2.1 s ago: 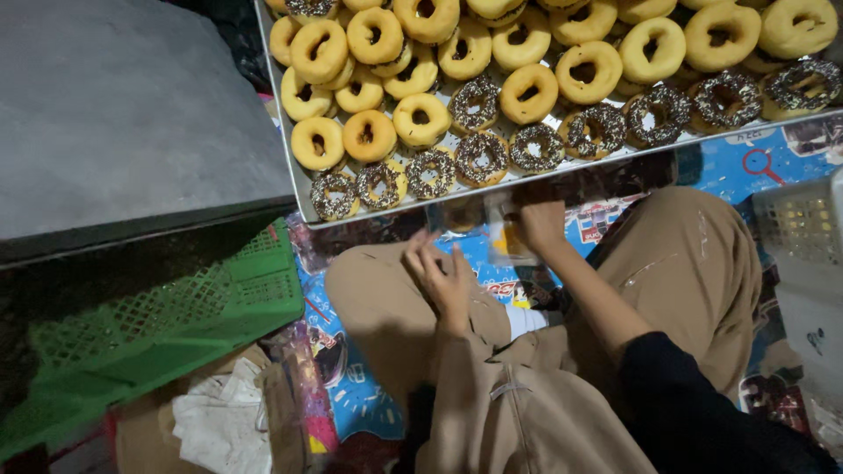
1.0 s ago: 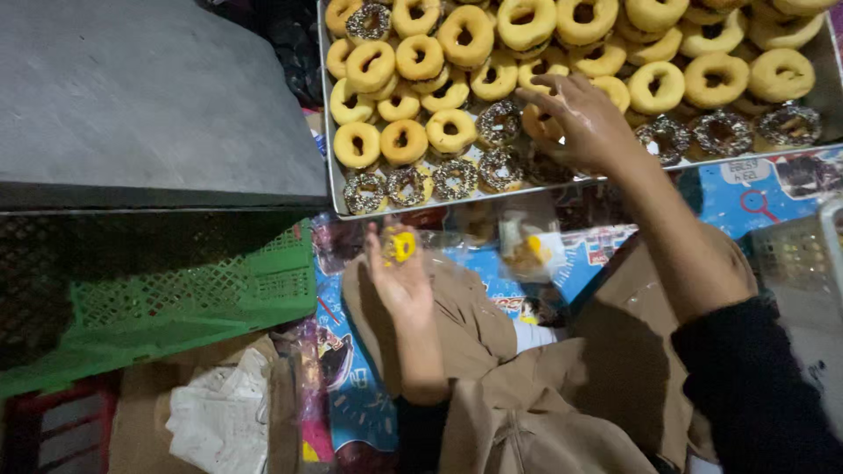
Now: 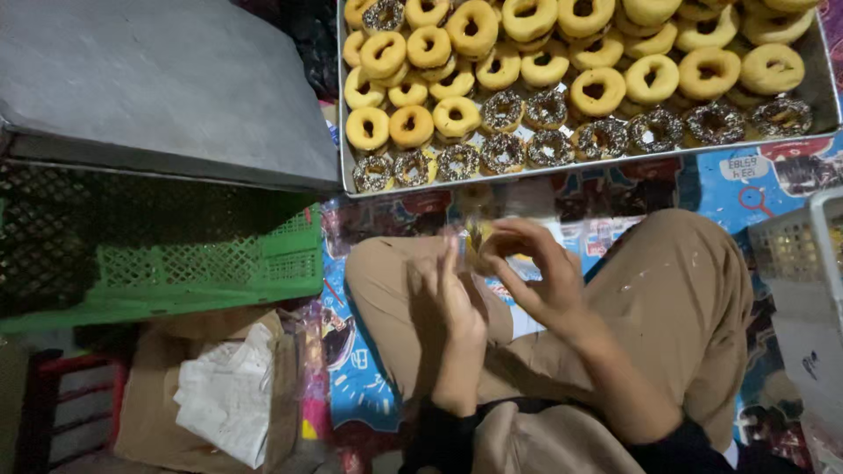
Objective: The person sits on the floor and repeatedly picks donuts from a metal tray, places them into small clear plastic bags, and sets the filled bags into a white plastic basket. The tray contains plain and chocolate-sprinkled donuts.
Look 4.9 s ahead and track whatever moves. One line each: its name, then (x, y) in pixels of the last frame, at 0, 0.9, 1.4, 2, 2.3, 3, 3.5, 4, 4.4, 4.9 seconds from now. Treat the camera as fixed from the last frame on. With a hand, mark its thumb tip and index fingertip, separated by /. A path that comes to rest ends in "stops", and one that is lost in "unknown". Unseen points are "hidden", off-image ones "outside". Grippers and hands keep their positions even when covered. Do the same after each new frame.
chocolate-sprinkled donut: (482, 246) (471, 321) (427, 314) (465, 246) (483, 215) (488, 282) outside outside outside outside
clear bag with yellow logo: (468, 242) (474, 320) (427, 316) (466, 244) (483, 212) (498, 282) outside outside outside outside
clear bag with yellow logo: hidden hidden hidden hidden hidden hidden hidden hidden (526, 235) (604, 212)
bagged donut: (476, 201) (476, 201) (476, 201) hidden hidden (510, 301) outside outside outside outside
bagged donut: hidden hidden hidden hidden hidden (504, 321) outside outside outside outside
left hand: (449, 247)/(421, 226) (457, 287)/(457, 282) (402, 317)/(401, 325) (461, 211)/(446, 209) (471, 215)/(466, 232) (514, 323)/(490, 272) (573, 287)/(565, 251) (500, 296)/(494, 268) (497, 304)/(481, 273) (622, 274)/(608, 237)
right hand: (487, 256)/(498, 209) (622, 286)/(606, 241) (461, 321)/(466, 339) (488, 200)/(495, 192) (474, 213)/(499, 216) (497, 333)/(483, 269) outside outside (528, 206)/(533, 197) (596, 265)/(590, 229)

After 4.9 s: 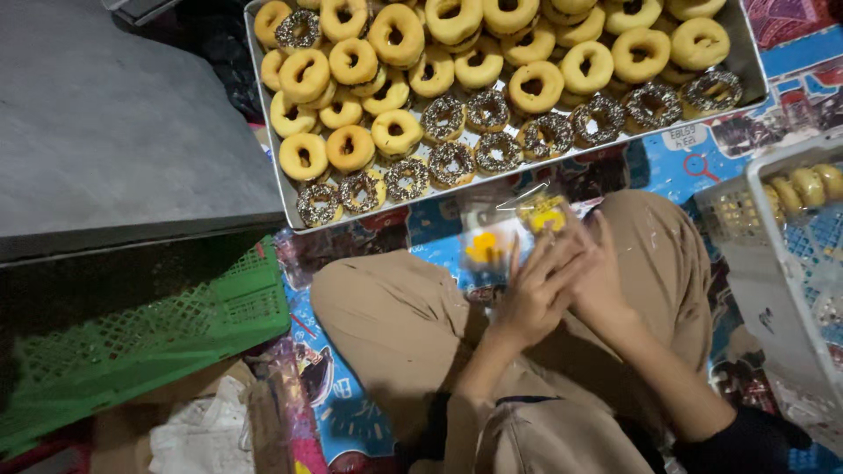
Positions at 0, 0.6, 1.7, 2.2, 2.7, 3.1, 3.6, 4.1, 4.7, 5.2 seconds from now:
chocolate-sprinkled donut: (535, 87) (526, 79) (501, 350) (495, 315) (439, 350) (409, 329) hidden hidden hidden hidden
chocolate-sprinkled donut: (586, 67) (586, 67) (586, 67) (586, 67) (586, 67) (586, 67) (586, 67) (586, 67) (499, 228) (409, 240)
clear bag with yellow logo: (543, 215) (371, 236) (500, 359) (494, 333) (440, 353) (409, 332) hidden hidden hidden hidden
clear bag with yellow logo: hidden hidden hidden hidden hidden hidden (489, 240) (474, 210) (417, 209) (413, 243)
left hand: (566, 276)/(548, 240) (344, 235)/(363, 215) (456, 316)/(471, 304) (473, 351)/(462, 349) (405, 299)/(401, 299) (386, 331)/(385, 345) (460, 223)/(442, 226) (444, 198)/(463, 192) (379, 211)/(400, 187) (401, 247)/(389, 196)
right hand: (545, 265)/(534, 231) (505, 112)/(538, 69) (500, 323)/(490, 307) (489, 376)/(480, 361) (499, 322)/(481, 276) (449, 300)/(445, 309) (494, 230)/(493, 229) (510, 272)/(485, 237) (534, 220)/(520, 216) (465, 250)/(479, 249)

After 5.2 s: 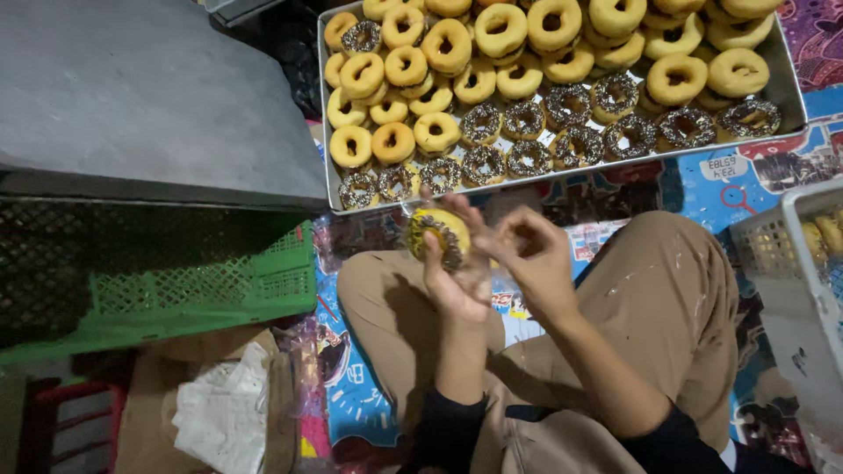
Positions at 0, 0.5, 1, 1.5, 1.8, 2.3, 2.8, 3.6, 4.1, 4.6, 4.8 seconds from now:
chocolate-sprinkled donut: (437, 238) (537, 345) (540, 308) (477, 323) (500, 299) (483, 313) (439, 297) (474, 240) (473, 229) stops
chocolate-sprinkled donut: (676, 79) (676, 79) (676, 79) (676, 79) (676, 79) (676, 79) (676, 79) (676, 79) (676, 79) (692, 55) (683, 61)
clear bag with yellow logo: (441, 238) (534, 336) (530, 306) (485, 325) (500, 303) (491, 318) (440, 298) (474, 240) (473, 229) stops
clear bag with yellow logo: hidden hidden hidden hidden hidden hidden hidden (511, 262) (577, 192) (466, 171) (455, 173)
left hand: (431, 239)/(424, 193) (502, 308)/(506, 295) (520, 328)/(501, 314) (455, 322)/(452, 314) (476, 330)/(469, 332) (475, 332)/(476, 328) (408, 276)/(402, 276) (468, 242)/(455, 239) (597, 227)/(619, 200) (438, 156)/(447, 147) (426, 165)/(438, 153)
right hand: (490, 250)/(503, 250) (548, 310)/(535, 291) (545, 355)/(532, 356) (600, 247)/(597, 231) (508, 361)/(489, 335) (570, 291)/(566, 273) (454, 267)/(459, 274) (522, 242)/(523, 241) (593, 261)/(586, 239) (637, 71)/(675, 58) (652, 71)/(700, 66)

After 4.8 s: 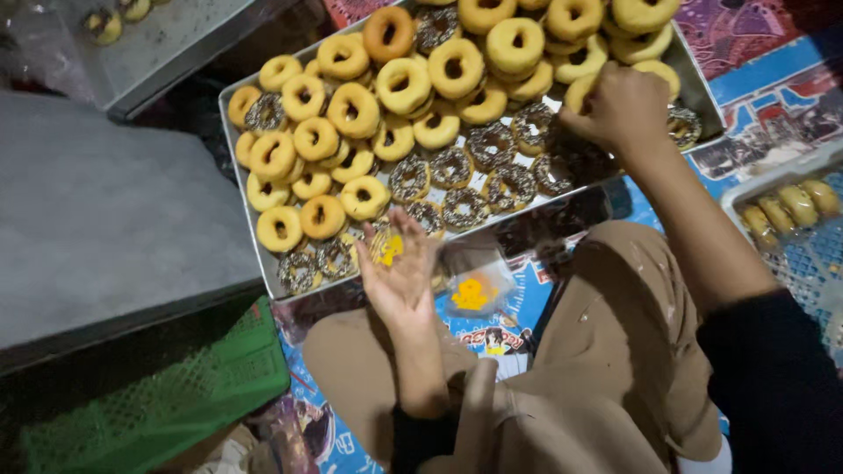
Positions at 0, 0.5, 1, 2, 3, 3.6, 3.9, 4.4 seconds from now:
chocolate-sprinkled donut: hidden hidden hidden hidden hidden hidden (442, 299) outside
chocolate-sprinkled donut: (431, 276) (431, 276) (431, 276) (431, 276) (431, 276) (437, 283) (440, 288) outside
chocolate-sprinkled donut: (586, 96) (455, 302) (383, 338) (464, 406) (361, 365) (429, 302) (446, 279) outside
clear bag with yellow logo: hidden hidden hidden hidden hidden hidden (442, 299) outside
clear bag with yellow logo: (431, 276) (431, 276) (431, 276) (431, 276) (431, 276) (437, 283) (440, 288) outside
clear bag with yellow logo: (389, 248) (430, 298) (396, 336) (469, 404) (359, 371) (429, 302) (449, 279) outside
left hand: (356, 248)/(368, 230) (397, 294)/(408, 267) (391, 327)/(414, 287) (443, 391)/(446, 362) (336, 383)/(335, 386) (416, 283)/(413, 293) (418, 283)/(427, 275) (585, 303)/(555, 269)
right hand: (561, 109)/(604, 97) (473, 327)/(481, 285) (465, 375)/(460, 388) (501, 326)/(493, 307) (399, 351)/(404, 363) (429, 285)/(445, 286) (435, 294)/(449, 270) outside

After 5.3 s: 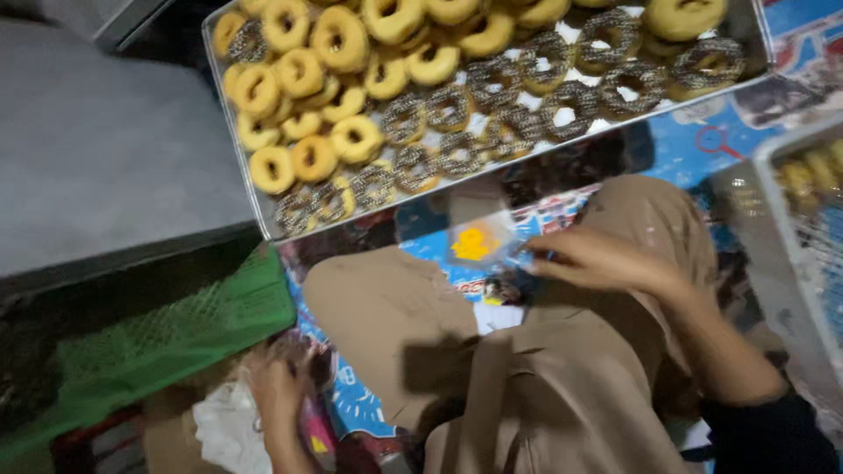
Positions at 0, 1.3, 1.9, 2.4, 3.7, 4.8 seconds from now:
chocolate-sprinkled donut: (685, 12) (691, 2) (478, 274) (422, 277) (459, 348) (360, 299)
clear bag with yellow logo: hidden (437, 223) (406, 241) (414, 281) (458, 350) (369, 298)
left hand: (322, 352)/(301, 339) (413, 223)/(426, 215) (384, 247)/(398, 228) (376, 267)/(392, 238) (433, 341)/(440, 326) (353, 318)/(355, 320)
right hand: (543, 269)/(536, 252) (628, 71)/(651, 40) (486, 300)/(499, 251) (449, 298)/(460, 296) (494, 304)/(473, 287) (407, 299)/(410, 307)

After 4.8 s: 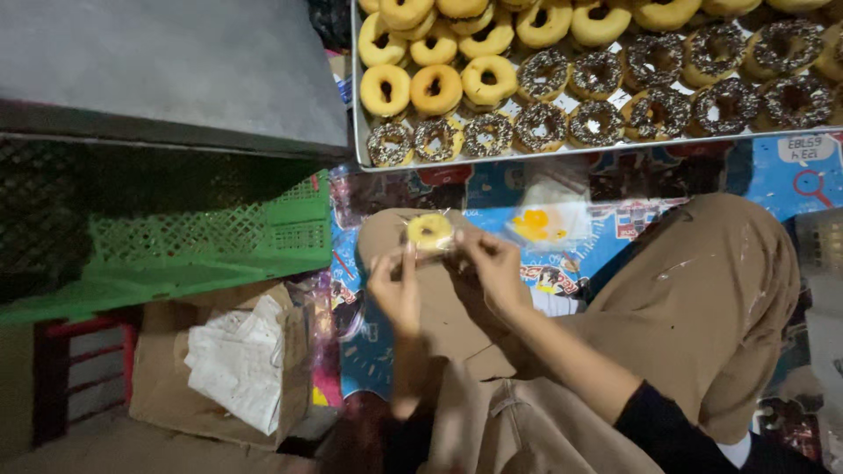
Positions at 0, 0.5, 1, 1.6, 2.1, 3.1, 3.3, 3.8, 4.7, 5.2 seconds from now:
chocolate-sprinkled donut: (429, 233) (455, 212) (477, 195) stops
chocolate-sprinkled donut: (489, 79) (489, 79) (489, 79) (489, 79) (479, 96) (471, 269) (519, 330) (496, 338) (487, 331) (530, 351)
clear bag with yellow logo: (429, 237) (472, 192) stops
clear bag with yellow logo: hidden (529, 225) (540, 208) (305, 249) (366, 222) (461, 272) (519, 329) (496, 327) (488, 323) (530, 347)
left hand: (412, 251)/(411, 254) (480, 203)/(471, 205) (542, 218)/(525, 198) (291, 250)/(301, 234) (331, 223)/(342, 203) (436, 240)/(432, 218) (496, 288)/(505, 275) (487, 291)/(505, 283) (478, 286)/(497, 281) (518, 307)/(526, 305)
right hand: (467, 249)/(465, 259) (544, 223)/(560, 217) (562, 232)/(554, 225) (472, 129)/(482, 87) (470, 121)/(505, 88) (495, 297)/(481, 286) (494, 302)/(490, 270) (588, 182)/(584, 186) (612, 196)/(624, 178) (533, 323)/(511, 292)

